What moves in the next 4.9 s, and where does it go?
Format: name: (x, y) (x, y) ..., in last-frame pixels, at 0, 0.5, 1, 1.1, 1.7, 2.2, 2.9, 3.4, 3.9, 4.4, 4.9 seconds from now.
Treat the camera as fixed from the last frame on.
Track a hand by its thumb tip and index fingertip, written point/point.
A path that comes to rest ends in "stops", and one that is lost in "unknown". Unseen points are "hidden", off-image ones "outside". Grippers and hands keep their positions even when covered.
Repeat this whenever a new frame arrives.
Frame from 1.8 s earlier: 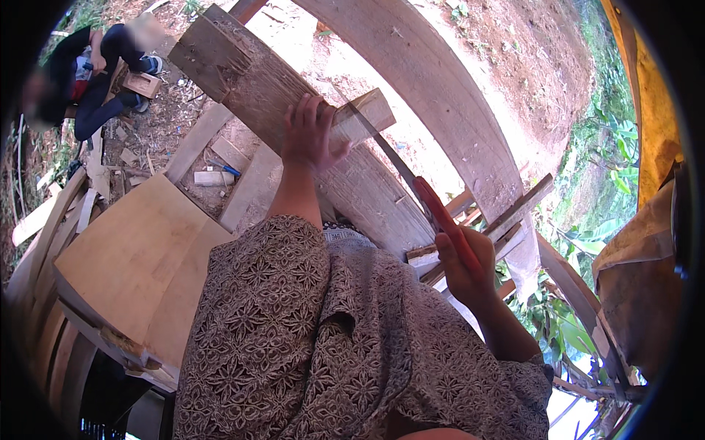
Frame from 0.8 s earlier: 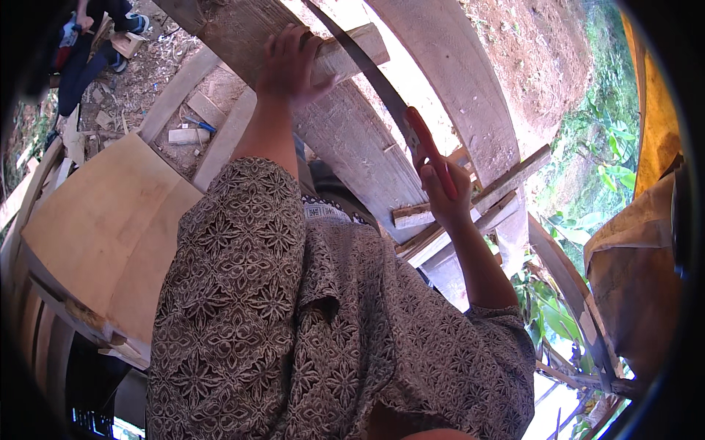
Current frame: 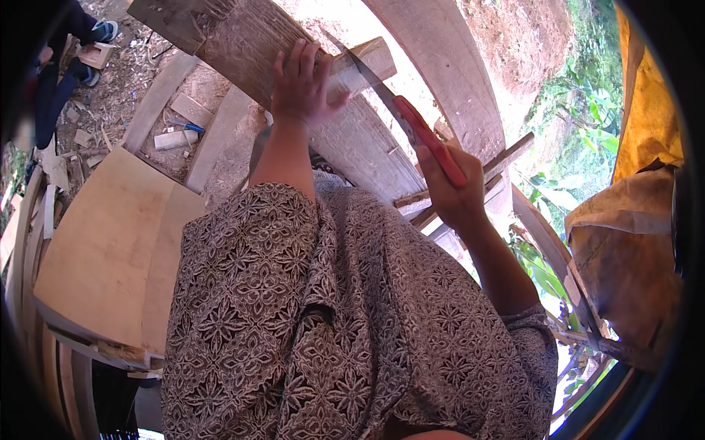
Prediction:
hand saw with red handle: (394, 107) (368, 70) (461, 159) (468, 173) (458, 205) (459, 162) (423, 163) (425, 158) (431, 156) (425, 159) (424, 150)
wooden block: (344, 73) (344, 70) (339, 64) (340, 65) (384, 58) (359, 66) (359, 54) (361, 50) stops
left hand: (343, 87)/(328, 57) (342, 85)/(328, 54) (332, 81)/(326, 48) (335, 79)/(336, 46) (396, 10)/(381, 5) (308, 64)/(305, 67) (331, 86)/(318, 54) (334, 59)/(315, 42) (322, 48)/(314, 47) (318, 44)/(307, 41) (323, 48)/(312, 44)
right hand: (418, 152)/(424, 170) (376, 113)/(380, 105) (457, 216)/(442, 208) (463, 226)/(449, 218) (440, 253)/(424, 246) (453, 219)/(433, 215) (430, 236)/(414, 230) (435, 220)/(429, 221) (446, 217)/(443, 222) (439, 217)/(436, 220) (444, 211)/(439, 215)

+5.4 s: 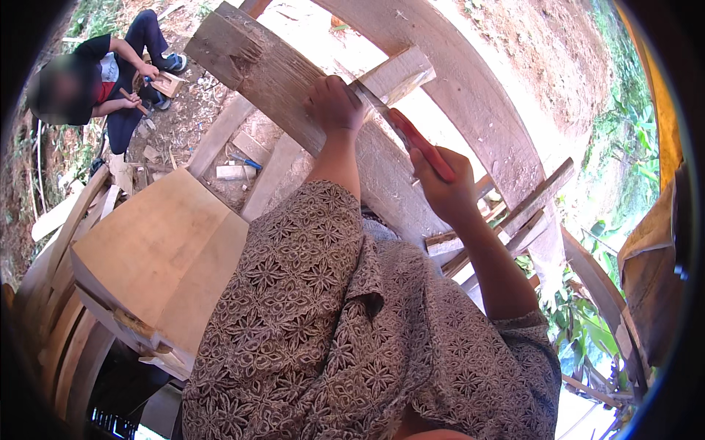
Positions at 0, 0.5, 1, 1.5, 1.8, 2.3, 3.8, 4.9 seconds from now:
hand saw with red handle: (393, 118) (372, 99) (415, 141) (369, 95) (414, 148) (380, 106) (395, 124) (472, 167)
wooden block: (380, 86) (380, 81) (381, 86) (386, 82) (383, 80) (388, 86) (384, 85) (340, 97)
right hand: (413, 151)/(419, 169) (383, 135)/(388, 142) (441, 187)/(443, 197) (378, 122)/(381, 126) (437, 196)/(439, 205) (396, 135)/(398, 141) (414, 164)/(417, 169) (405, 205)/(436, 192)

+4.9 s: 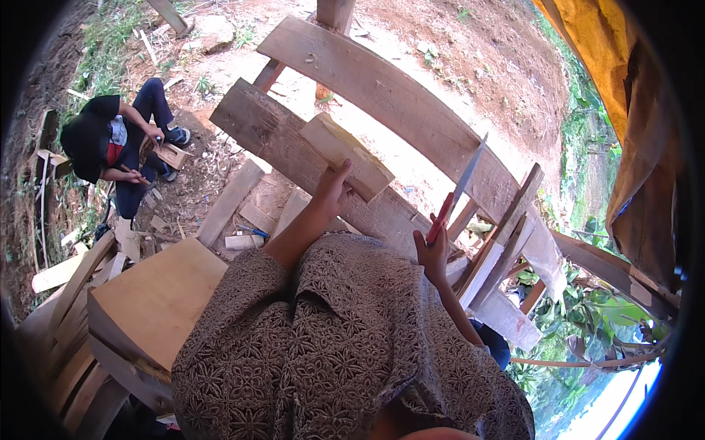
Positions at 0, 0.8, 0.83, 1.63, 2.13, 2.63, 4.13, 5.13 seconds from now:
hand saw with red handle: (456, 192) (435, 186) (435, 186) (435, 186) (435, 186) (435, 186) (508, 192) (418, 184)
wooden block: (347, 156) (351, 197) (350, 197) (340, 207) (397, 245) (417, 264) (365, 155) (362, 158)
left hand: (347, 160)/(350, 156) (299, 182)/(303, 167) (309, 186)/(312, 169) (325, 211)/(307, 197) (365, 230)/(390, 225) (417, 288)/(411, 260) (377, 162)/(351, 142) (364, 162)/(347, 150)
right hand: (410, 236)/(432, 221) (391, 206)/(391, 196) (389, 206)/(390, 196) (361, 218)/(387, 204) (451, 206)/(441, 224) (445, 257)/(452, 264) (508, 255)/(508, 238) (441, 209)/(443, 213)

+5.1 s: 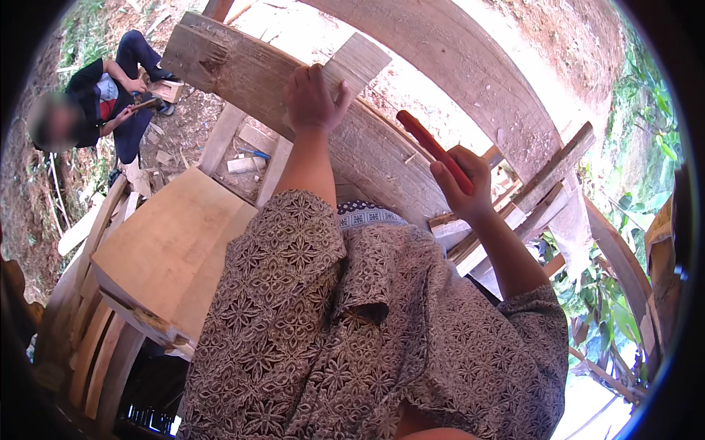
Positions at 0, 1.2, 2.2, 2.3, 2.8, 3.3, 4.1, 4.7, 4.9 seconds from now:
hand saw with red handle: (399, 123) (347, 76) (439, 154) (410, 122) (327, 61) (427, 142) (462, 142) stops
wooden block: (340, 79) (345, 66) (344, 79) (343, 79) (351, 59) (342, 71) (306, 141) (256, 213) (262, 211)
left hand: (342, 84)/(319, 71) (339, 87)/(317, 72) (347, 85)/(324, 76) (348, 86)/(324, 77) (342, 86)/(318, 72) (342, 83)/(317, 70) (292, 138)/(325, 137) (272, 220)/(302, 195) (264, 197)/(303, 192)
right hand: (431, 165)/(436, 169) (369, 108)/(382, 107) (470, 203)/(487, 212) (435, 169)/(451, 178) (347, 89)/(361, 90) (459, 194)/(462, 196) (384, 175)/(406, 149) (274, 137)/(313, 176) (278, 135)/(313, 160)

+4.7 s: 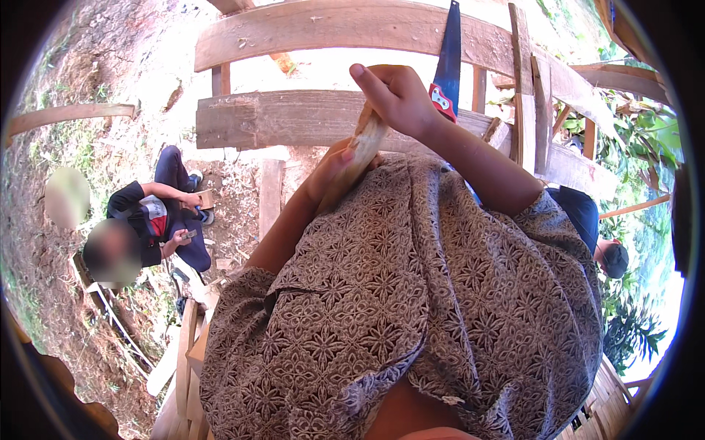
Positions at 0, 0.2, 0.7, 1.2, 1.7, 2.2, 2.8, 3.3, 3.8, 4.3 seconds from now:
wooden block: (357, 152) (359, 151) (360, 150) (391, 149) (389, 168) (357, 124) (325, 116) stops
short wooden offcut: hidden hidden hidden hidden hidden (449, 106) (451, 151) (394, 127) (412, 167) (317, 305)
left hand: (370, 156)/(378, 151) (356, 143)/(378, 148) (362, 153)/(372, 136) (396, 171)/(404, 155) (392, 181)/(400, 161) (369, 140)/(369, 106) (323, 119)/(297, 106) (396, 130)/(391, 119) (418, 175)/(402, 161) (315, 317)/(310, 307)
right hand: (350, 69)/(381, 101) (351, 70)/(374, 98) (361, 78)/(399, 107) (368, 96)/(413, 115) (342, 121)/(391, 137) (473, 72)/(447, 84) (472, 136)/(461, 140) (416, 114)/(404, 114) (416, 144)/(423, 147) (411, 126)/(404, 132)

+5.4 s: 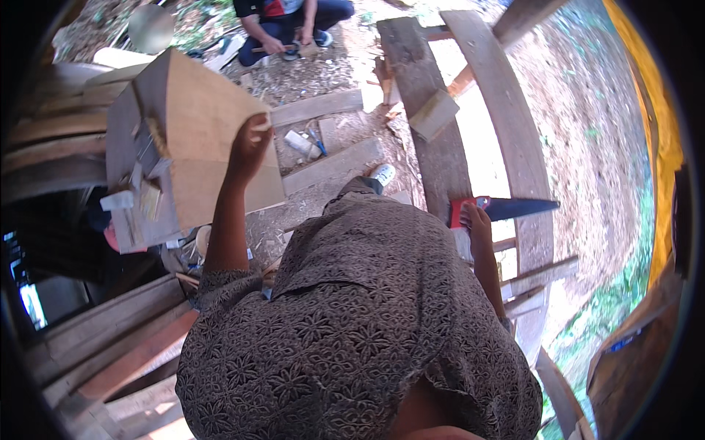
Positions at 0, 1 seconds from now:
left hand: (273, 135)/(267, 123) (442, 136)/(428, 104)
right hand: (471, 207)/(466, 207) (445, 220)/(461, 221)

